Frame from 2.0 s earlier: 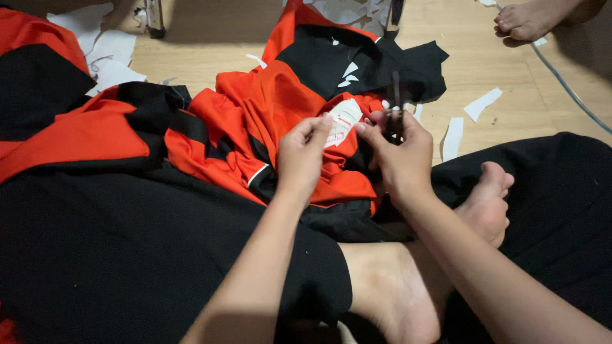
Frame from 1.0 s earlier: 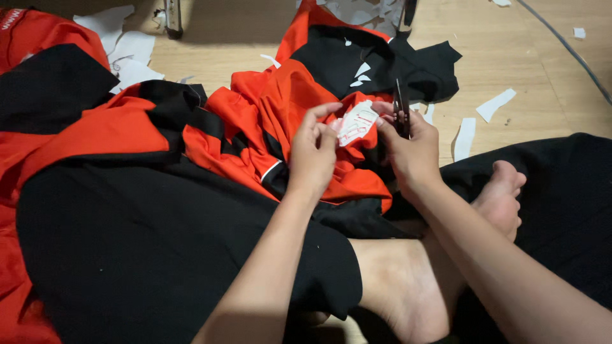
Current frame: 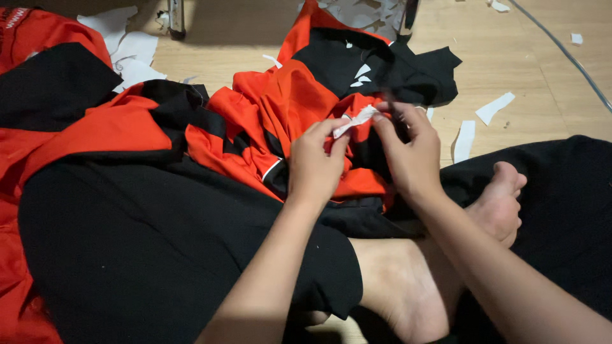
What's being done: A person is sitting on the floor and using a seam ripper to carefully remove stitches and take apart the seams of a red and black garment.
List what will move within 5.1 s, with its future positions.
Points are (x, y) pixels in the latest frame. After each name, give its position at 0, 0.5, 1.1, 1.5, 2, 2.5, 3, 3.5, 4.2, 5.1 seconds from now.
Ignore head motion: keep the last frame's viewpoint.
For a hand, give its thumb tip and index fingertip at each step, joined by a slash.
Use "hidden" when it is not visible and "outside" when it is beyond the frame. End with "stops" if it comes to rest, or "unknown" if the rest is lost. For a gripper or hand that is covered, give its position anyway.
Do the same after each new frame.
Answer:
black thread snips: (396, 117) (388, 127) (377, 138) (368, 138) (372, 133) (366, 135) (363, 135) (366, 135) (399, 134) (445, 107)
left hand: (348, 138)/(352, 120) (350, 137)/(348, 105) (345, 129)/(337, 100) (346, 131)/(342, 100) (344, 132)/(342, 101) (343, 131)/(338, 101) (359, 134)/(341, 98) (353, 135)/(346, 99) (351, 136)/(345, 105) (343, 142)/(350, 110)
right hand: (375, 118)/(379, 105) (391, 113)/(377, 136) (377, 133)/(367, 156) (379, 140)/(365, 155) (383, 137)/(369, 150) (380, 138)/(367, 148) (376, 136)/(364, 140) (378, 133)/(366, 142) (375, 133)/(380, 140) (414, 111)/(407, 118)

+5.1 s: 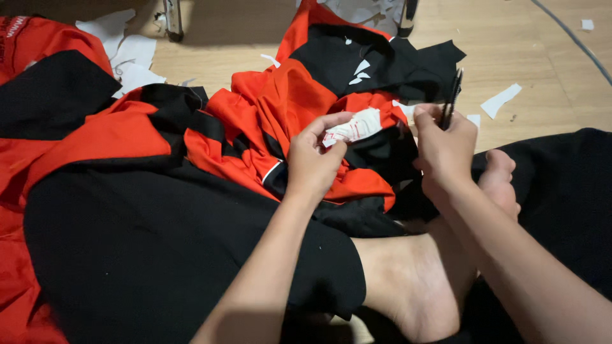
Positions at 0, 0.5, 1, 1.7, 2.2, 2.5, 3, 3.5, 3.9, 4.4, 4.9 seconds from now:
black thread snips: (450, 103) (408, 121) (374, 132) (428, 113) (457, 127) (447, 124) (377, 134) (370, 116) (383, 109) (403, 110) (405, 111)
red and black garment: (306, 119) (308, 120) (307, 118) (308, 119) (308, 122) (308, 121) (316, 119) (328, 118) (333, 118) (337, 104) (337, 103)
white embroidery backing piece: (355, 127) (354, 136) (355, 135) (360, 133) (395, 126) (388, 123) (365, 131) hidden hidden hidden (365, 110)
left hand: (346, 142)/(352, 109) (365, 135)/(362, 127) (351, 125)/(357, 118) (357, 128)/(361, 123) (357, 129)/(354, 130) (361, 128)/(356, 125) (374, 147)/(378, 140) (360, 142)/(360, 132) (380, 116)/(370, 119) (380, 135)/(375, 111) (371, 117)/(360, 121)
right hand: (419, 108)/(412, 114) (375, 128)/(382, 124) (383, 131)/(378, 126) (409, 116)/(403, 117) (429, 121)/(424, 123) (421, 121)/(417, 124) (368, 143)/(366, 118) (364, 134)/(361, 122) (375, 120)/(371, 105) (393, 123)/(387, 112) (386, 115)/(393, 100)

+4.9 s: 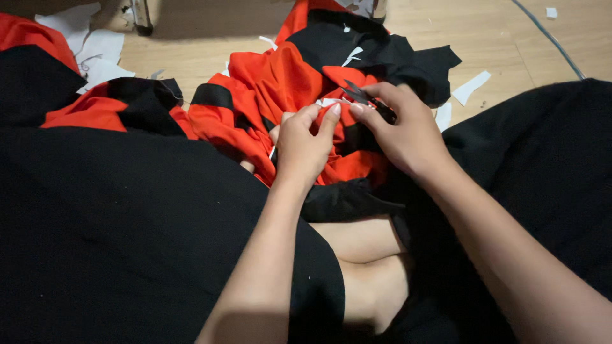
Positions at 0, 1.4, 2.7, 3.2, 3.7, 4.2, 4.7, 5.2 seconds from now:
black thread snips: (371, 101) (355, 117) (359, 108) (382, 107) (388, 94) (386, 95) (379, 107) (383, 95)
white embroidery backing piece: (333, 102) (335, 117) hidden hidden (355, 123) (352, 128) (354, 126) (349, 121)
left hand: (339, 108)/(330, 113) (349, 126)/(341, 126) (350, 139)/(343, 130) (350, 120)/(350, 117) (342, 121)/(348, 106) (351, 122)/(355, 115) (339, 128)/(338, 127) (334, 110)/(322, 126)
right hand: (352, 106)/(359, 91) (360, 126)/(354, 112) (346, 124)/(343, 107) (349, 121)/(348, 120) (365, 110)/(370, 116) (363, 120)/(365, 109) (366, 118)/(364, 105) (366, 106)/(367, 103)

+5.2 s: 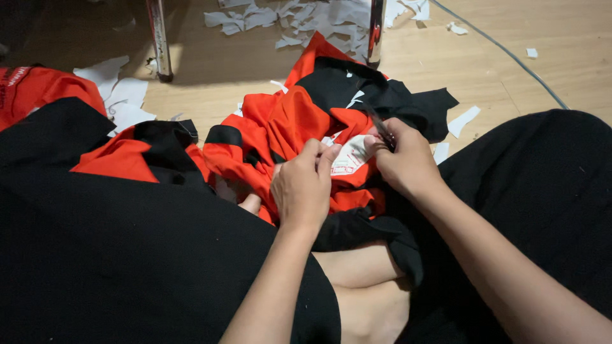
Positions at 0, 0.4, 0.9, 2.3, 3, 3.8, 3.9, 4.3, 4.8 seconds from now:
black thread snips: (382, 131) (386, 132) (382, 136) (396, 137) (396, 141) (400, 127) (373, 150) (387, 135) (428, 155)
red and black garment: (308, 132) (316, 129) (312, 128) (314, 131) (309, 128) (305, 129) (308, 131) (311, 127) (320, 126)
white embroidery backing piece: (352, 155) (348, 149) (351, 153) (351, 145) (358, 125) (366, 134) hidden hidden hidden
left hand: (338, 146)/(327, 159) (290, 144)/(293, 150) (340, 154)/(332, 149) (305, 147)/(309, 164) (305, 161)/(304, 141) (299, 167)/(282, 138) (302, 167)/(282, 137) (290, 164)/(293, 126) (344, 172)/(351, 141)
right hand: (367, 141)/(368, 137) (374, 140)/(371, 138) (369, 137)/(367, 134) (380, 140)/(376, 143) (382, 151)/(380, 138) (373, 127)/(373, 117) (339, 144)/(335, 139) (369, 137)/(367, 132) (418, 124)/(407, 125)

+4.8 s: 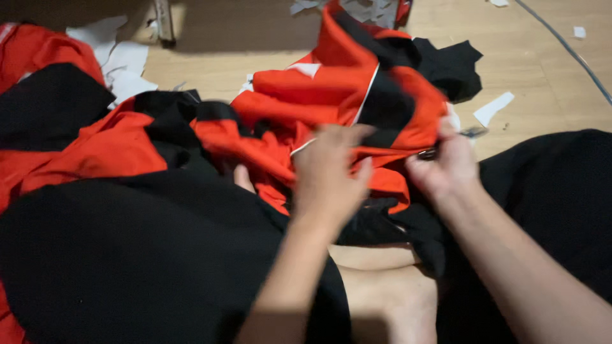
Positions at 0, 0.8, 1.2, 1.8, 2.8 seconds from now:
black thread snips: (445, 146) (453, 122) (370, 144) (424, 115) (391, 129)
red and black garment: (330, 110) (321, 111) (324, 115) (333, 113) (348, 106)
left hand: (355, 164)/(364, 130) (332, 165)/(359, 134) (324, 186)/(321, 145) (369, 157)/(356, 134) (351, 115)/(346, 116)
right hand: (437, 111)/(424, 112) (446, 102)/(444, 88) (350, 161)/(356, 139) (393, 112)/(388, 135) (380, 126)/(363, 121)

